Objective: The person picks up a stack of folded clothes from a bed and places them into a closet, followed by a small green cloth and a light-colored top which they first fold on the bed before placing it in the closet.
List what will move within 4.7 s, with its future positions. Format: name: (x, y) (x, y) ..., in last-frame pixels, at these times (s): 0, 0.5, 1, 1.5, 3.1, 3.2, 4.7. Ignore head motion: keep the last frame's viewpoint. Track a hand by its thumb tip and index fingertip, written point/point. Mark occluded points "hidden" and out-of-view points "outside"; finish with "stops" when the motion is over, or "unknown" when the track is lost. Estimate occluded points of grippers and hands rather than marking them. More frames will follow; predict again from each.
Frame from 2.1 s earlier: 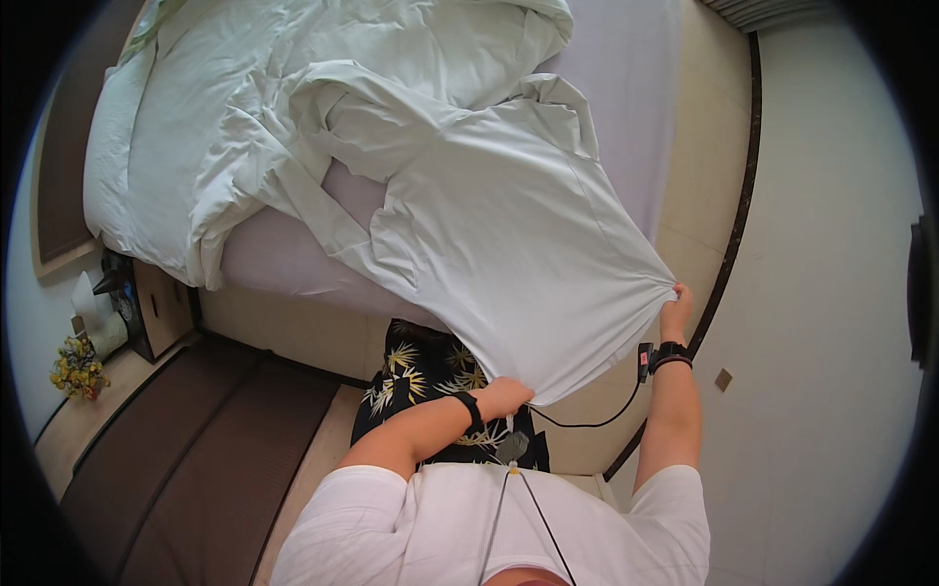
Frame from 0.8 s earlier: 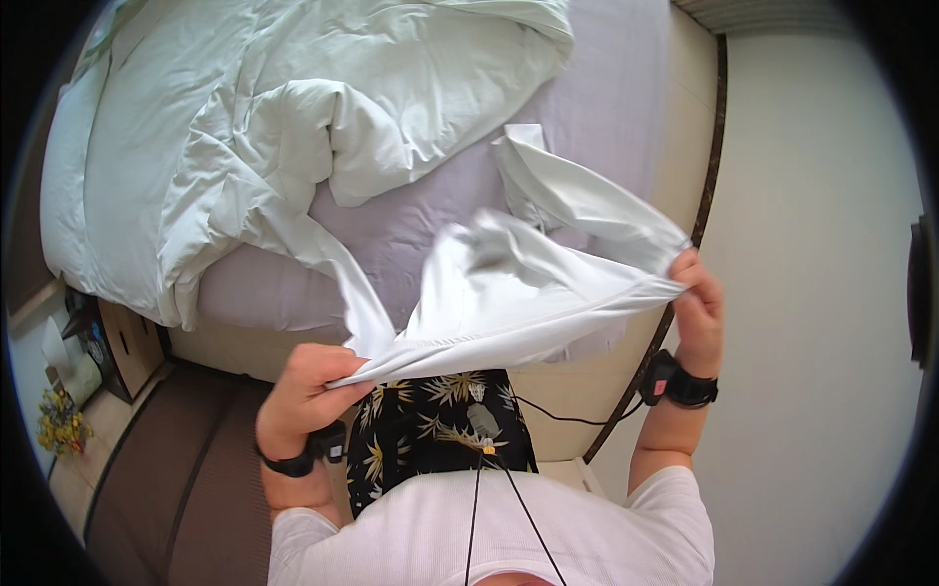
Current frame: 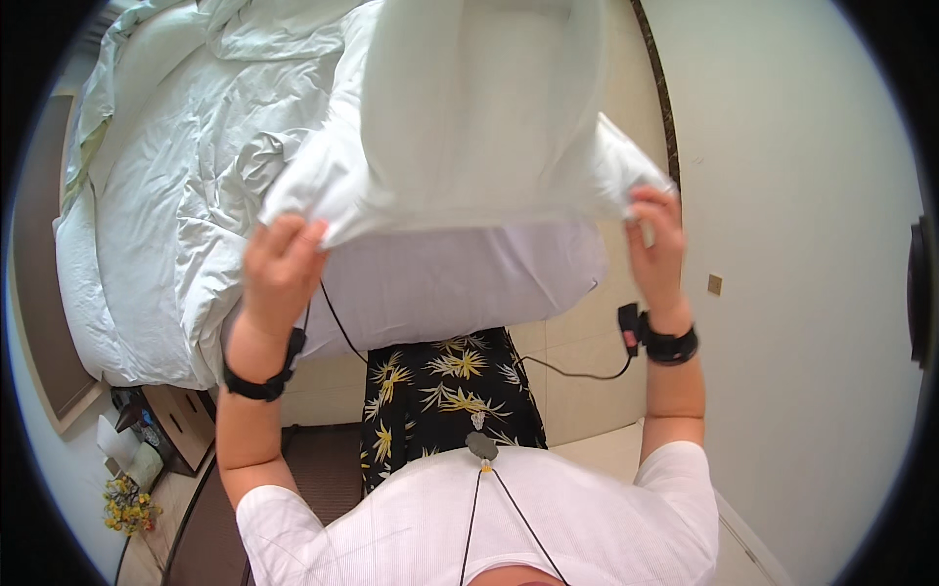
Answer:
light-colored hooded top: (477, 132) (454, 195) (462, 204) (463, 194) (468, 202) (468, 202) (456, 212)
left hand: (316, 244)/(323, 227) (383, 320)/(386, 312) (406, 311)/(399, 314) (402, 264)/(395, 259) (329, 268)/(312, 270) (337, 282)/(321, 284) (355, 247)/(347, 250)
right hand: (630, 216)/(633, 213) (523, 303)/(525, 298) (503, 305)/(508, 307) (568, 227)/(575, 230) (590, 283)/(575, 282) (585, 287)/(572, 286) (460, 122)/(460, 113)

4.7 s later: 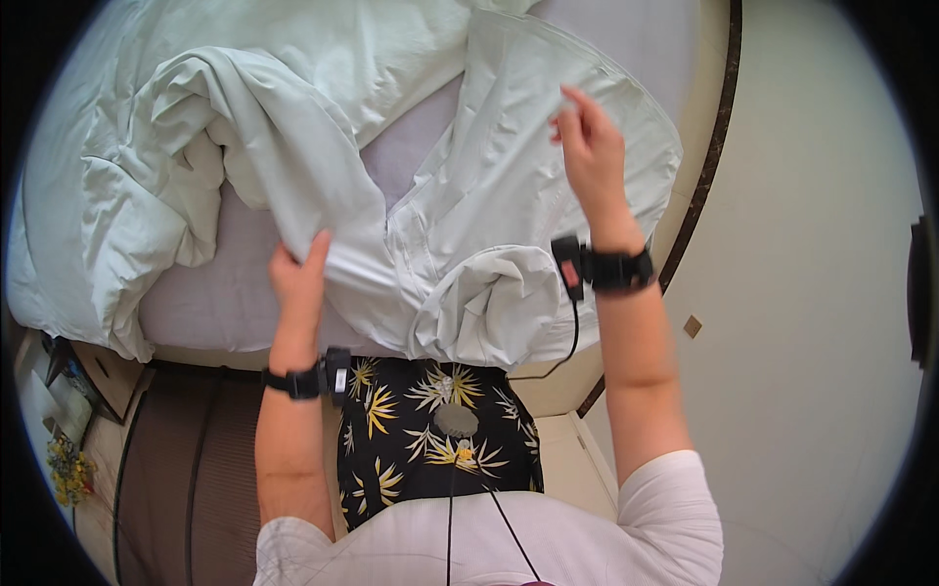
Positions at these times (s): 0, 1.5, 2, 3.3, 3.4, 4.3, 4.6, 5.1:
light-colored hooded top: (477, 205) (527, 223) (534, 221) (540, 225) (536, 221) (547, 215) (549, 216) (542, 210)
left hand: (324, 241)/(311, 235) (603, 386)/(594, 378) (487, 359)/(494, 342) (444, 348)/(439, 337) (445, 345)/(441, 336) (511, 357)/(515, 329) (501, 371)/(503, 364) (507, 337)/(496, 320)
right hand: (558, 106)/(559, 89) (600, 58)/(589, 43) (594, 117)/(592, 110) (685, 198)/(663, 177) (643, 171)/(614, 159) (705, 333)/(712, 315) (686, 281)/(723, 258) (568, 253)/(568, 242)

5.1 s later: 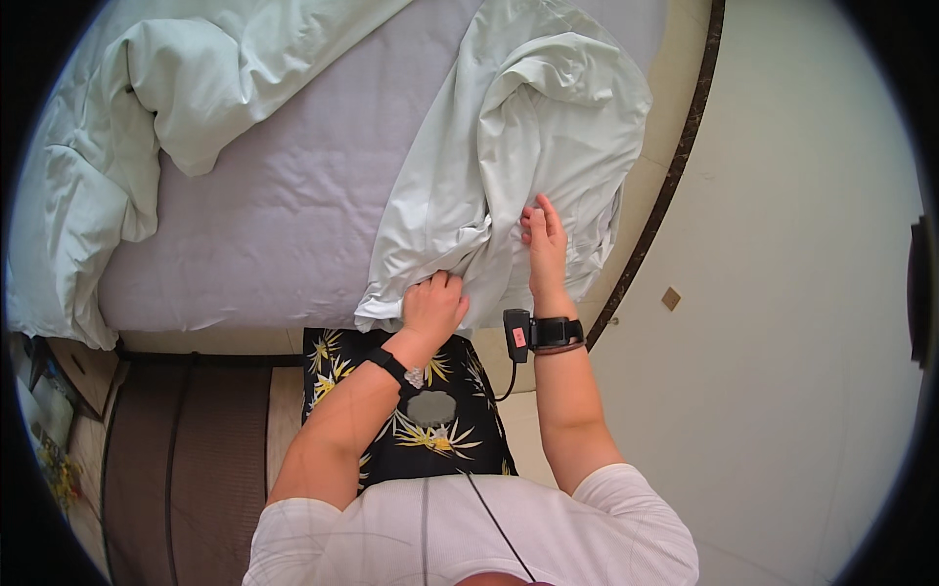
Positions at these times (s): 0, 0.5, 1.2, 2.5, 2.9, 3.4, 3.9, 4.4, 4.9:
light-colored hooded top: (506, 168) (512, 172) (506, 177) (543, 161) (490, 174) (508, 181) (496, 184) (475, 170) (472, 165)
left hand: (469, 303)/(456, 284) (490, 302)/(486, 298) (474, 320)/(485, 309) (531, 0)/(516, 1) (485, 93)/(478, 78) (484, 303)/(485, 276) (467, 273)/(456, 273) (449, 265)/(438, 269) (445, 261)/(437, 269)
right hand: (532, 209)/(533, 199) (558, 201)/(549, 192) (576, 106)/(577, 108) (662, 341)/(655, 319) (672, 358)/(669, 336) (690, 340)/(694, 322) (600, 290)/(587, 287) (557, 248)/(532, 254) (548, 241)/(524, 247)

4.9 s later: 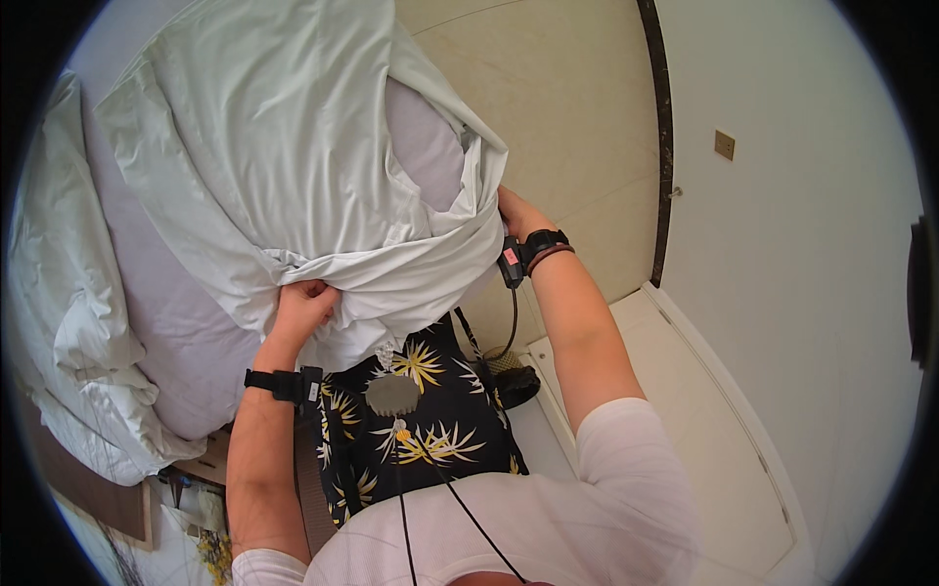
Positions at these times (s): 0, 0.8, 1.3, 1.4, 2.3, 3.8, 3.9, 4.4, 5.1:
light-colored hooded top: (308, 176) (323, 176) (339, 182) (346, 177) (288, 198) (311, 202) (291, 212) (286, 211) (284, 202)
left hand: (334, 289)/(333, 300) (336, 290)/(336, 298) (346, 302)/(343, 300) (351, 308)/(346, 305) (357, 331)/(334, 291) (139, 226)/(133, 217) (99, 253)/(99, 246) (208, 342)/(200, 339) (231, 359)/(233, 355)
right hand: (476, 174)/(459, 193) (588, 202)/(567, 204) (498, 177)/(482, 190) (498, 178)/(482, 190) (607, 547)/(602, 535) (426, 309)/(438, 295) (424, 311)/(433, 298) (412, 268)/(432, 233) (228, 55)/(199, 14)

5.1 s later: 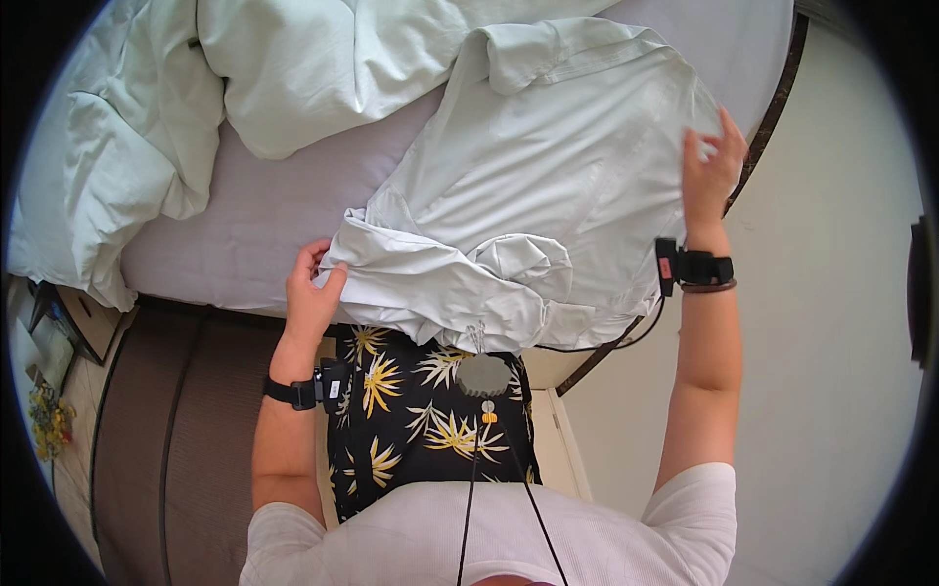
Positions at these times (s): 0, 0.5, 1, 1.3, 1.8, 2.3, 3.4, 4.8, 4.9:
light-colored hooded top: (536, 190) (532, 207) (549, 216) (560, 218) (568, 228) (552, 225) (518, 215) (579, 195) (579, 196)
left hand: (346, 256)/(339, 251) (342, 247)/(329, 244) (477, 330)/(478, 319) (497, 309)/(492, 301) (489, 291)/(481, 286) (438, 255)/(486, 267) (330, 277)/(331, 252) (503, 48)/(481, 22) (514, 40)/(492, 15)
right hand: (687, 139)/(720, 117) (676, 7)/(679, 3) (636, 314)/(617, 309) (664, 267)/(641, 250) (694, 274)/(680, 268) (522, 353)/(519, 334) (576, 359)/(585, 343) (700, 202)/(680, 192) (704, 193)/(685, 182)

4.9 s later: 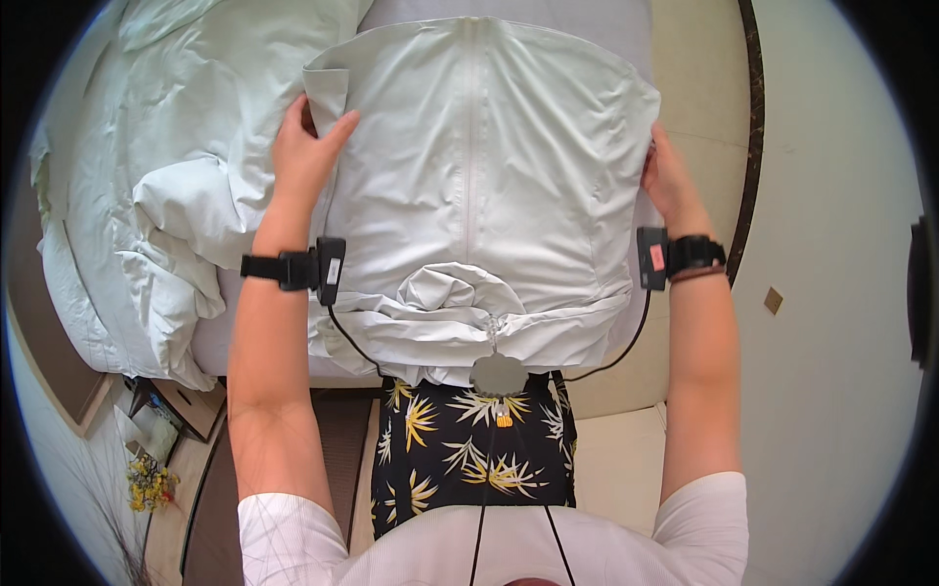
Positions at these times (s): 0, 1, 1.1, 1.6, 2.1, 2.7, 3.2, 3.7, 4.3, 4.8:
light-colored hooded top: (477, 205) (462, 220) (472, 224) (466, 232) (417, 237) (373, 247) (386, 252) (457, 235) (477, 222) (470, 206)
left hand: (338, 116)/(322, 106) (575, 351)/(587, 338) (608, 357)/(622, 340) (604, 364)/(594, 363) (481, 361)/(474, 357) (350, 337)/(320, 327) (403, 384)/(397, 391) (466, 368)/(473, 350) (398, 316)/(437, 315) (415, 325)/(448, 298)
right hand: (649, 124)/(630, 126) (653, 101)/(640, 98) (657, 98)/(646, 94) (653, 70)/(652, 66) (474, 60)/(483, 58) (322, 113)/(302, 89) (357, 99)/(362, 73) (452, 71)/(471, 72) (536, 327)/(494, 332) (522, 335)/(494, 308)

